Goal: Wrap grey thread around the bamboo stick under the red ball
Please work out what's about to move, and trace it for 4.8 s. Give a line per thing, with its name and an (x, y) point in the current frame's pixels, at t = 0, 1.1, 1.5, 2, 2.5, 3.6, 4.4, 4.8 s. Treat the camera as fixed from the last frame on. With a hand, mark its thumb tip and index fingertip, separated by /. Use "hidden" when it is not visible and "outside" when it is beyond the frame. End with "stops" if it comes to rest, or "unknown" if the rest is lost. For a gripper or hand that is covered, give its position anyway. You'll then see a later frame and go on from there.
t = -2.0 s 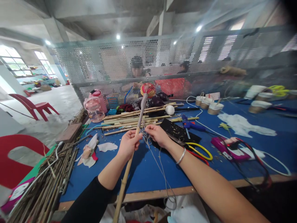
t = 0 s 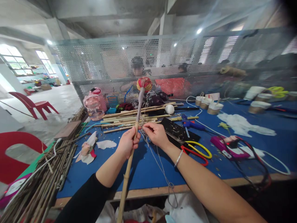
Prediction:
left hand: (138, 126)/(141, 128) (139, 127)/(141, 129) (144, 129)/(140, 133) (143, 129)/(144, 132) (141, 128)/(145, 132) (141, 128)/(143, 132) (141, 128)/(139, 132) (139, 132)/(141, 136)
right hand: (144, 128)/(142, 130) (145, 129)/(143, 132) (148, 124)/(147, 126) (146, 125)/(148, 127) (146, 124)/(148, 126) (145, 126)/(146, 128) (145, 126)/(147, 128) (144, 129)/(145, 131)

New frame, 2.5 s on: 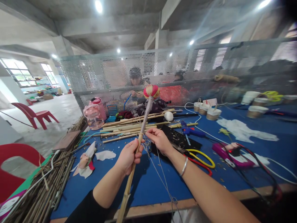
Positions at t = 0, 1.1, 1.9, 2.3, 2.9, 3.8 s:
bamboo stick with red and yellow ball: (139, 142) (138, 144) (136, 144) (138, 146) (137, 149) (138, 146)
left hand: (140, 138)/(144, 141) (140, 138)/(142, 141) (139, 138)/(138, 141) (138, 141)/(140, 145) (138, 147)/(141, 150) (141, 152)/(142, 155)
right hand: (145, 133)/(147, 135) (144, 135)/(145, 137) (144, 135)/(146, 137) (143, 138)/(144, 140) (141, 141)/(143, 144) (142, 143)/(143, 146)

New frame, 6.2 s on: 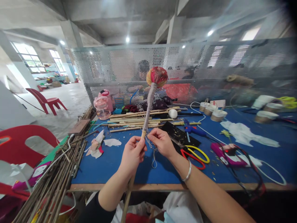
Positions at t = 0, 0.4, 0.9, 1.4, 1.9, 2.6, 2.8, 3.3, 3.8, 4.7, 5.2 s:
bamboo stick with red and yellow ball: (142, 137) (144, 136) (148, 128) (146, 132) (148, 133) (147, 133) (146, 132) (146, 131) (146, 137) (141, 140) (144, 142)
left hand: (145, 137)/(142, 142) (145, 135)/(147, 140) (153, 129)/(148, 134) (148, 132)/(149, 137) (150, 133)/(150, 134) (149, 132)/(150, 133) (148, 132)/(148, 133) (147, 132)/(148, 136) (149, 134)/(147, 137) (145, 136)/(141, 139) (147, 138)/(143, 143)
right hand: (147, 136)/(150, 140) (148, 131)/(146, 130) (149, 123)/(147, 125) (149, 127)/(150, 128) (150, 126)/(150, 126) (153, 121)/(154, 129) (155, 121)/(152, 125) (147, 128)/(146, 131) (146, 131)/(146, 134) (145, 132)/(148, 135) (145, 134)/(147, 136)

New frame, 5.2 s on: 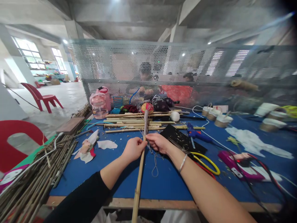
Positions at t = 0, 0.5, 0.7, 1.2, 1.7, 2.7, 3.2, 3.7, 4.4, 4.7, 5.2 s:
left hand: (147, 141)/(143, 147) (150, 142)/(144, 144) (151, 144)/(147, 148) (151, 148)/(146, 149) (150, 146)/(145, 148) (150, 147)/(147, 148) (151, 147)/(145, 147) (151, 146)/(149, 148) (150, 145)/(146, 147) stops

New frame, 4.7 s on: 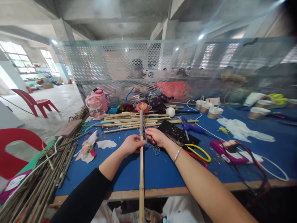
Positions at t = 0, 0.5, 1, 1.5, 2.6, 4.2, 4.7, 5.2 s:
bamboo stick with red and yellow ball: (142, 144) (141, 143) (141, 143) (141, 144) (143, 144) (117, 136) (117, 135) (121, 135)
grey thread: (154, 148) (152, 144) (153, 146) (152, 144) (153, 147) (144, 135) (151, 149) (159, 168)
left hand: (148, 142)/(143, 142) (148, 142)/(142, 142) (148, 141)/(141, 143) (146, 143)/(142, 142) (146, 141)/(146, 141) (123, 123)/(123, 126) (123, 125)/(122, 129) (128, 126)/(127, 130)
right hand: (143, 131)/(146, 134) (144, 130)/(148, 136) (143, 137)/(145, 138) (143, 136)/(145, 137) (142, 135)/(144, 135) (157, 153)/(156, 151) unknown

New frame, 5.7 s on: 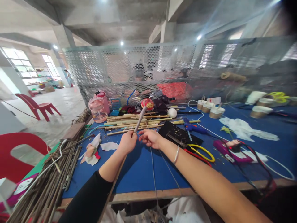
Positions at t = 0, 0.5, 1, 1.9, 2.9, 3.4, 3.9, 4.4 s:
bamboo stick with red and yellow ball: (132, 138) (136, 136) (142, 138) (144, 137) (144, 136) (142, 136) stops
left hand: (136, 134)/(137, 139) (143, 132)/(139, 137) (146, 133)/(144, 140) (146, 133)/(147, 138) (147, 134)/(148, 138) (146, 133)/(146, 140) (149, 139)/(143, 142) (147, 140)/(139, 143)
right hand: (141, 138)/(139, 134) (141, 132)/(143, 135) (142, 131)/(141, 132) (144, 130)/(143, 131) stops

